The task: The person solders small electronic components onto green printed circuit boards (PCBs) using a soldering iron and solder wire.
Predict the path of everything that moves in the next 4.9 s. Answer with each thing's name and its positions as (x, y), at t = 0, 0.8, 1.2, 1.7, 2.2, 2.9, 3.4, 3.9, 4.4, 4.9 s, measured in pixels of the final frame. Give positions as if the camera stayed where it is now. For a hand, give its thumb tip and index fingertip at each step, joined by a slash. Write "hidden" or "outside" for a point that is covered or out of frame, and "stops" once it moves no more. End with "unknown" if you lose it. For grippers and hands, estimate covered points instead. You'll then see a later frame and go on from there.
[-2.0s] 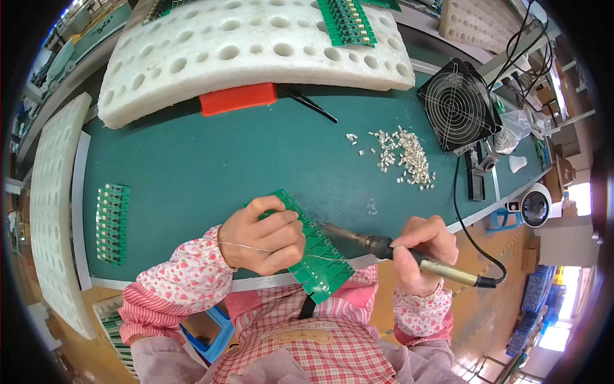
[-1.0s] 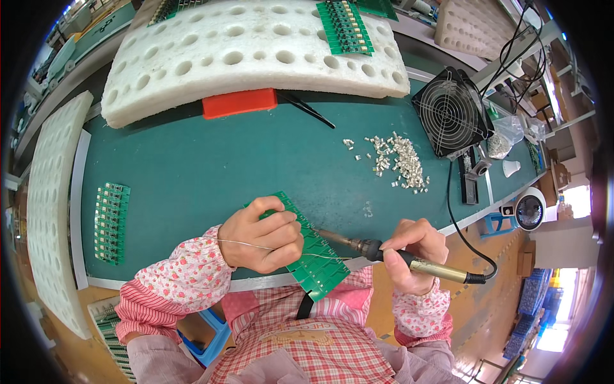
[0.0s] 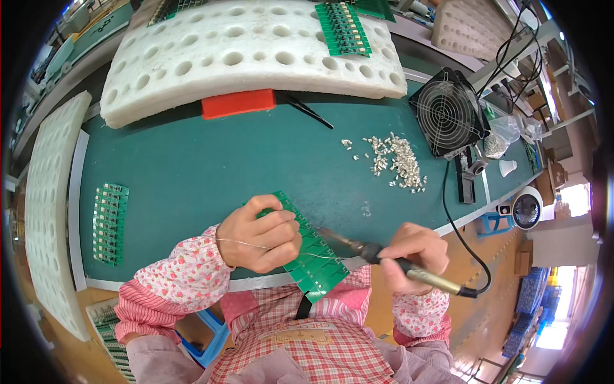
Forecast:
green circuit board panel: (302, 250) (283, 219) (283, 167) (278, 174) (273, 166) (268, 159) (269, 154) (270, 156) (265, 153) (302, 212)
soldering iron: (384, 257) (496, 196) (485, 175) stops
thin solder wire: (271, 249) hidden hidden (218, 196) (212, 193) (213, 191) (217, 192) (218, 191) (217, 189) (236, 203)
small white electronic component: hidden hidden hidden hidden (322, 149) (304, 178) (303, 182) (304, 185) hidden hidden
left hand: (288, 238)/(292, 235) (290, 214)/(287, 199) (300, 178)/(299, 163) (293, 183)/(293, 168) (293, 183)/(287, 157) (294, 180)/(285, 159) (291, 183)/(281, 158) (300, 191)/(289, 164) (298, 187)/(279, 156) (289, 204)/(286, 196)
right hand: (380, 257)/(390, 252) (499, 191)/(495, 193) (482, 188)/(474, 179) (362, 160)/(363, 153) (332, 152)/(323, 142) (313, 178)/(309, 180) (312, 182)/(310, 181) (310, 188)/(310, 183) (324, 189)/(322, 169) (503, 191)/(492, 181)

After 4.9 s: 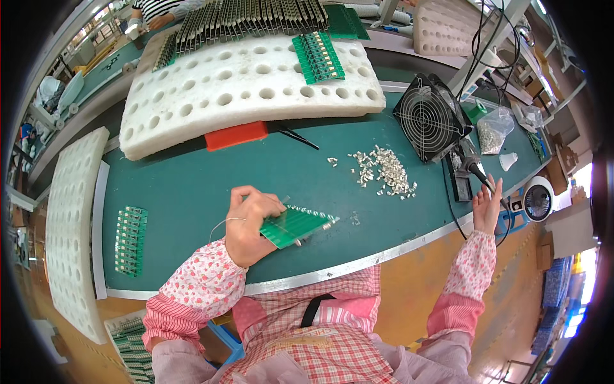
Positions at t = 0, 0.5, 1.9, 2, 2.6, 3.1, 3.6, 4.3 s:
green circuit board panel: (293, 225) (286, 246) (301, 266) (302, 267) (300, 266) (301, 265) (300, 266) (265, 200)
soldering iron: (478, 173) (439, 234) (365, 253) (362, 251) (352, 252) (349, 255) (356, 254) (340, 199)
thin solder wire: (236, 219) (251, 242) (267, 264) (267, 265) (266, 265) (267, 266) (266, 267) (212, 216)
left hand: (283, 219)/(276, 210) (266, 233)/(269, 229) (282, 252)/(282, 252) (283, 252)/(283, 252) (286, 250)/(283, 255) (283, 253)/(284, 253) (281, 254)/(283, 254) (285, 223)/(276, 201)
right hand: (502, 185)/(490, 178) (458, 230)/(446, 227) (366, 245)/(362, 241) (362, 244)/(358, 240) (349, 250)/(345, 244) (350, 253)/(347, 247) (356, 254)/(352, 246) (340, 215)/(333, 194)

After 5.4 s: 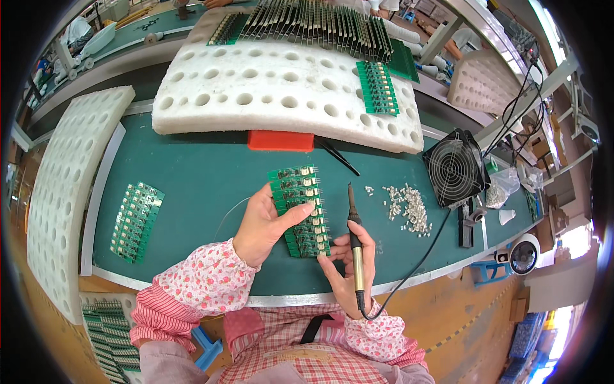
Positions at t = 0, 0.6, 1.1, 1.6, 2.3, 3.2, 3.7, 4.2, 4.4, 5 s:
green circuit board panel: (300, 211) (297, 212) (297, 214) (298, 214) (299, 209) (301, 198) (303, 201) (308, 194) stops
soldering iron: (355, 228) (353, 229) (354, 232) (356, 232) (360, 235) (416, 217) (405, 195) (407, 220) (400, 218) (381, 244)
thin solder wire: (233, 207) (232, 210) (233, 211) (236, 211) (243, 218) (247, 216) (246, 219) (250, 210) stops
small white electronic component: hidden hidden hidden hidden hidden hidden hidden (374, 227) (375, 228) (339, 255)
left hand: (310, 207)/(306, 185) (311, 213)/(301, 187) (311, 208)/(298, 187) (316, 213)/(298, 187) (319, 233)/(307, 204) (306, 226)/(302, 196) (313, 231)/(307, 197) (321, 234)/(314, 193) (321, 235)/(314, 196) (324, 230)/(316, 195)
right hand: (321, 258)/(351, 223) (318, 260)/(348, 225) (317, 261)/(349, 226) (320, 261)/(352, 228) (319, 258)/(356, 227) (395, 231)/(406, 215) (388, 207)/(397, 195) (383, 231)/(394, 224) (381, 229)/(391, 223) (360, 254)/(368, 248)

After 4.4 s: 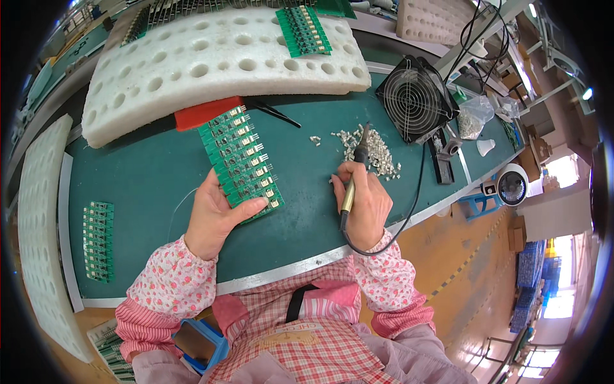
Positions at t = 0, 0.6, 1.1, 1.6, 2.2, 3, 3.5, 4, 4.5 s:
green circuit board panel: (241, 163) (241, 162) (242, 164) (250, 167) (250, 168) (265, 175) (251, 174) (242, 188) (240, 228)
soldering iron: (358, 164) (341, 197) (325, 205) (337, 184) (324, 184) (326, 183) (336, 189) (337, 204) (329, 216)
thin solder wire: (183, 199) (182, 197) (181, 201) (188, 203) (189, 206) (190, 211) (189, 213) (190, 214) (186, 225)
small white electronic component: (331, 180) (296, 219) (301, 224) (304, 201) (292, 209) (299, 217) (289, 224) (286, 231) hidden
left hand: (264, 203)/(250, 161) (265, 196)/(251, 159) (265, 198)/(253, 158) (274, 211)/(262, 166) (278, 220)/(263, 170) (282, 226)/(272, 176) (283, 233)/(272, 186) (279, 238)/(267, 197) (274, 245)/(261, 230)
right hand: (339, 181)/(348, 172) (320, 213)/(326, 205) (304, 229)/(309, 220) (310, 208)/(329, 187) (299, 210)/(317, 180) (306, 220)/(319, 184) (298, 226)/(318, 199) (293, 235)/(316, 213) (292, 246)/(309, 232)

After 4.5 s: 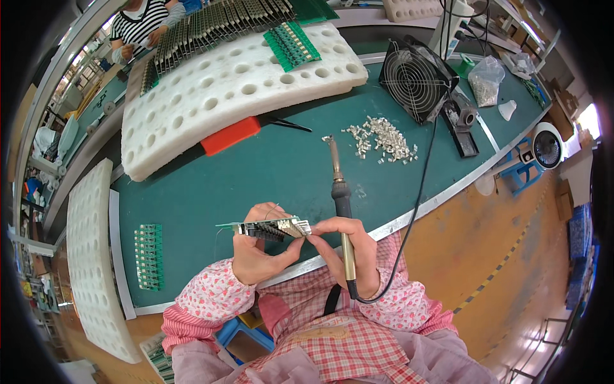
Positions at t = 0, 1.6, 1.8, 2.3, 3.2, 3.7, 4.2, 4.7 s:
green circuit board panel: (266, 228) (303, 259) (306, 267) (309, 273) (310, 272) (310, 272) (311, 273) (265, 169)
soldering iron: (342, 206) (378, 265) (379, 241) (362, 238) (354, 250) (347, 260) (378, 228) (390, 154)
thin solder wire: (220, 231) (259, 250) (263, 261) (269, 269) (269, 267) (268, 267) (267, 267) (225, 215)
left hand: (300, 241)/(282, 227) (275, 239)/(276, 236) (279, 245)/(280, 244) (289, 254)/(287, 254) (290, 253)/(287, 253) unknown
right hand: (314, 239)/(323, 223) (388, 267)/(384, 255) (389, 241)/(382, 233) (358, 241)/(357, 229) (349, 255)/(350, 245) (345, 264)/(344, 256) (380, 230)/(379, 215) (380, 169)/(380, 159)

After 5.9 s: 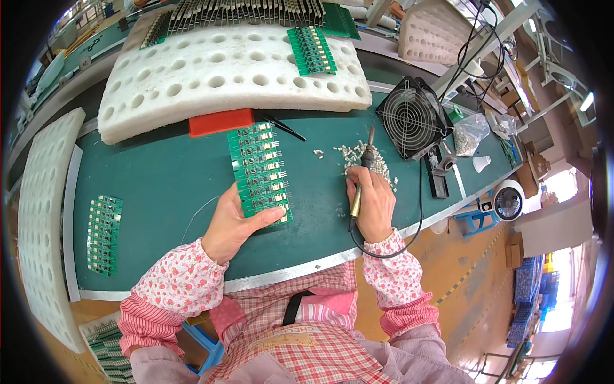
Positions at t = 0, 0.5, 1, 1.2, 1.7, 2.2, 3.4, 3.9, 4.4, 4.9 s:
green circuit board panel: (260, 174) (259, 173) (257, 174) (258, 174) (260, 174) (256, 170) (281, 281) (279, 288) (279, 281) (279, 283)
soldering iron: (365, 166) (334, 199) (332, 198) (334, 199) (336, 196) (338, 207) (301, 239) (360, 256) (355, 282) (351, 278)
thin solder wire: (201, 207) (201, 207) (196, 209) (196, 209) (196, 209) (197, 211) (233, 267) (229, 270) (228, 257) (229, 259)
small white electronic component: (326, 200) (298, 219) (295, 219) (296, 221) (297, 221) (294, 217) hidden hidden hidden hidden
right hand: (352, 183)/(354, 173) (305, 220)/(324, 201) (302, 219)/(321, 199) (303, 221)/(324, 201) (300, 222)/(324, 198) (300, 222)/(320, 213) (287, 265)/(292, 254) (340, 269)/(343, 250) (369, 294)/(362, 278) (356, 285)/(354, 271)

